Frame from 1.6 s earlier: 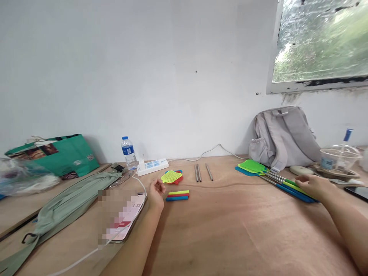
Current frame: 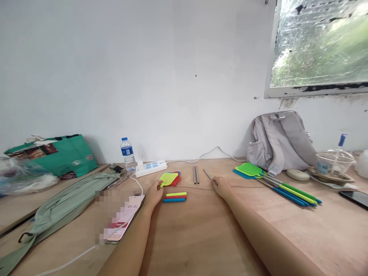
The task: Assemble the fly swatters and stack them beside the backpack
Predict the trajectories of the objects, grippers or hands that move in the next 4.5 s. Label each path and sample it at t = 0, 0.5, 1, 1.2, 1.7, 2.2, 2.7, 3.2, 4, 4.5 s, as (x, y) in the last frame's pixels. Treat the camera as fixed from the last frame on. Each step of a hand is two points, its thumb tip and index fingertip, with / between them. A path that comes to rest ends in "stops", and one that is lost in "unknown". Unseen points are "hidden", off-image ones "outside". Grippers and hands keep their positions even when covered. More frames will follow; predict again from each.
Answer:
yellow swatter head: (168, 179) (167, 179) (167, 179) (167, 179) (172, 183) (174, 190) (185, 235) (185, 242) (181, 245) (197, 205)
metal rod: (209, 176) (210, 176) (227, 174) (226, 173) (223, 173) (224, 173) (216, 201) (214, 208) (213, 215) (226, 198)
left hand: (161, 188)/(164, 182) (162, 189)/(162, 184) (162, 186)/(163, 185) (163, 185)/(163, 185) (162, 180)/(162, 179) (168, 177)/(169, 176) (201, 213)/(199, 212) (203, 224)/(198, 218) (203, 229)/(194, 215) (203, 215)/(205, 202)
right hand: (214, 183)/(211, 183) (215, 182)/(212, 181) (223, 173)/(228, 173) (222, 174)/(229, 173) (220, 175)/(222, 173) (222, 173)/(220, 175) (220, 203)/(222, 205) (217, 214)/(220, 210) (210, 221)/(216, 221) (225, 198)/(235, 204)

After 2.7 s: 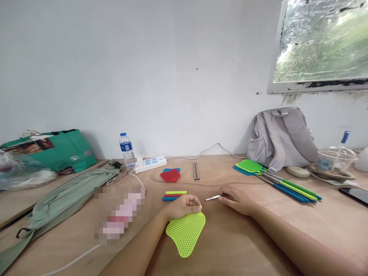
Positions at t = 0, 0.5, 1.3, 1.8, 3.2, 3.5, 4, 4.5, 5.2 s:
yellow swatter head: (186, 232) (186, 239) (182, 242) (198, 202) (193, 198) (210, 161) (222, 151) (232, 147) (297, 176)
metal rod: (217, 197) (215, 204) (214, 212) (227, 195) (222, 198) (229, 182) (235, 178) (239, 176) (244, 184)
yellow handle grip: (176, 192) (176, 192) (176, 192) (176, 192) (176, 192) (176, 192) (182, 192) (183, 190) (184, 183)
left hand: (202, 209)/(200, 208) (204, 220)/(199, 214) (203, 225)/(194, 211) (204, 211)/(206, 199) (191, 188)/(195, 186) (177, 181)/(180, 185) (176, 190)/(178, 191) (178, 188)/(178, 191) (177, 183)/(178, 185)
right hand: (220, 199)/(223, 201) (217, 210)/(220, 206) (211, 218)/(217, 217) (225, 195)/(236, 201) (221, 210)/(230, 208) (224, 186)/(231, 190) (229, 183)/(235, 185) (233, 179)/(241, 185) (239, 174)/(238, 185)

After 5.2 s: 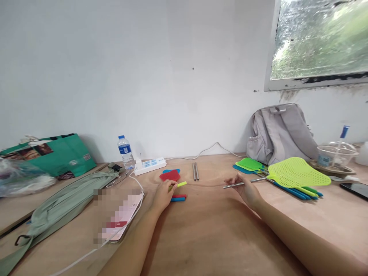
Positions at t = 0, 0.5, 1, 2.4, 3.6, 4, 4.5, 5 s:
yellow swatter head: (296, 173) (283, 192) (287, 192) (256, 199) (229, 150) (242, 161) (244, 168) (242, 168)
metal rod: (243, 183) (233, 191) (234, 193) (232, 209) (233, 174) (261, 173) (263, 178) (263, 179)
yellow handle grip: (181, 185) (197, 191) (201, 194) (221, 213) (238, 200) (269, 197) (299, 194) (288, 194)
left hand: (176, 185)/(178, 186) (191, 190)/(194, 195) (196, 194)/(199, 200) (221, 222)/(216, 219) (208, 206)/(208, 197) (195, 198)/(198, 194) (191, 195)/(194, 194) (170, 185)/(173, 185)
right hand: (238, 173)/(237, 184) (227, 184)/(225, 189) (225, 188)/(224, 193) (231, 195)/(239, 205) (229, 179)/(227, 180) (262, 178)/(266, 180) (265, 179)/(261, 175) (212, 188)/(207, 185)

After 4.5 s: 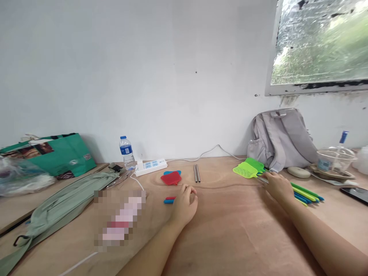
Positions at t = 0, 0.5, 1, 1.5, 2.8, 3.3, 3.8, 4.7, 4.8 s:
yellow handle grip: (301, 198) (290, 197) stops
metal rod: (198, 173) (198, 173) (198, 172) (199, 173) (217, 205) (223, 206) (224, 209) (218, 211) (219, 211)
blue handle grip: (169, 202) (169, 202) (169, 202) (184, 195) (195, 212) (196, 206) (205, 212) stops
left hand: (194, 197)/(196, 196) (172, 186)/(175, 186) (178, 193)/(180, 197) (180, 201)/(184, 201) (198, 215)/(199, 215) (198, 207)/(203, 205) (201, 218)/(205, 215) (208, 215)/(208, 214) (209, 216)/(209, 214)
right hand: (266, 182)/(262, 178) (214, 190)/(209, 187) (204, 182)/(199, 180) (205, 183)/(201, 183) (209, 211)/(207, 211) (208, 206)/(207, 206) (215, 216)/(208, 211) (219, 210)/(217, 208) (217, 207)/(217, 206)

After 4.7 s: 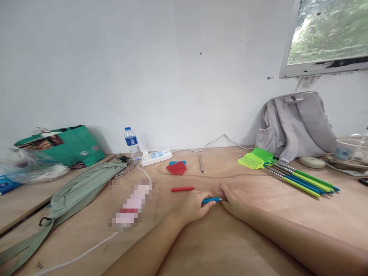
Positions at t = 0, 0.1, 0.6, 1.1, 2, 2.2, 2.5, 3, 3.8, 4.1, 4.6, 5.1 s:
metal rod: (224, 199) (226, 199) (228, 198) (228, 197) (227, 201) (227, 202) (226, 201) (228, 200) (228, 199) (231, 192) (238, 181) (233, 190)
blue handle grip: (211, 200) (212, 200) (215, 200) (209, 200) (209, 208) (209, 208) (209, 206) (210, 204) (210, 202) (232, 184) (271, 178) (257, 177)
blue swatter head: (177, 163) (177, 163) (177, 163) (177, 163) (173, 165) (174, 165) (174, 166) (174, 164) (166, 162) (174, 155) (212, 212) (217, 233)
red swatter head: (177, 168) (177, 168) (177, 168) (177, 168) (184, 165) stops
left hand: (214, 203)/(214, 202) (215, 204)/(215, 202) (217, 203)/(217, 202) (172, 170)/(174, 172) (175, 169)/(169, 163) (176, 171)/(170, 163) (174, 172)/(169, 163) (169, 172)/(173, 169) (160, 164)/(160, 161) (165, 154)/(163, 154) (209, 183)/(206, 193) (226, 205)/(219, 204)
right hand: (224, 199)/(222, 196) (223, 196)/(222, 195) (225, 197)/(225, 193) (226, 202)/(223, 195) (225, 206)/(222, 200) (225, 206)/(222, 200) (225, 205)/(222, 200) (225, 204)/(223, 199) (226, 203)/(224, 198) (226, 188)/(234, 189) (243, 174)/(237, 177) (234, 181)/(234, 188)

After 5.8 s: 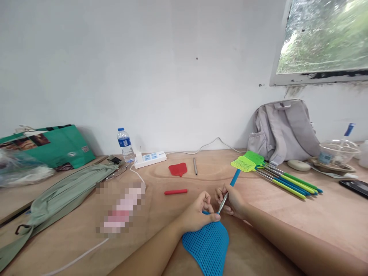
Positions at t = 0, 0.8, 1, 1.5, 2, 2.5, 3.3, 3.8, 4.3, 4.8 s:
metal rod: (223, 202) (228, 186) (226, 189) (225, 192) (225, 193) (221, 184) (272, 169) (265, 174) stops
blue handle grip: (235, 178) (240, 178) (238, 184) (235, 187) (235, 187) (234, 180) (284, 176) (290, 187) stops
blue swatter head: (207, 245) (207, 207) (202, 205) (203, 210) (204, 211) (195, 197) (247, 160) (241, 165) stops
metal rod: (195, 166) (195, 166) (195, 166) (195, 166) (195, 166) (195, 166) (195, 166) (195, 166) (199, 167) (203, 176)
red handle grip: (176, 192) (176, 192) (176, 192) (176, 192) (176, 192) (176, 192) (176, 192) (176, 192) (182, 192) (182, 185)
left hand: (221, 219)/(209, 206) (204, 196)/(199, 191) (202, 189)/(202, 186) (207, 199)/(204, 187) (207, 199)/(204, 188) (198, 189)/(195, 181) (174, 180)/(176, 179) (176, 187)/(179, 189) (184, 195)/(188, 194) (194, 186)/(190, 182)
right hand: (221, 191)/(224, 198) (240, 167)/(243, 172) (234, 177)/(242, 183) (234, 181)/(241, 189) (233, 181)/(240, 189) (232, 184)/(234, 186) (288, 180)/(286, 181) (206, 195)/(198, 187) (203, 173)/(199, 169) (215, 176)/(209, 176)

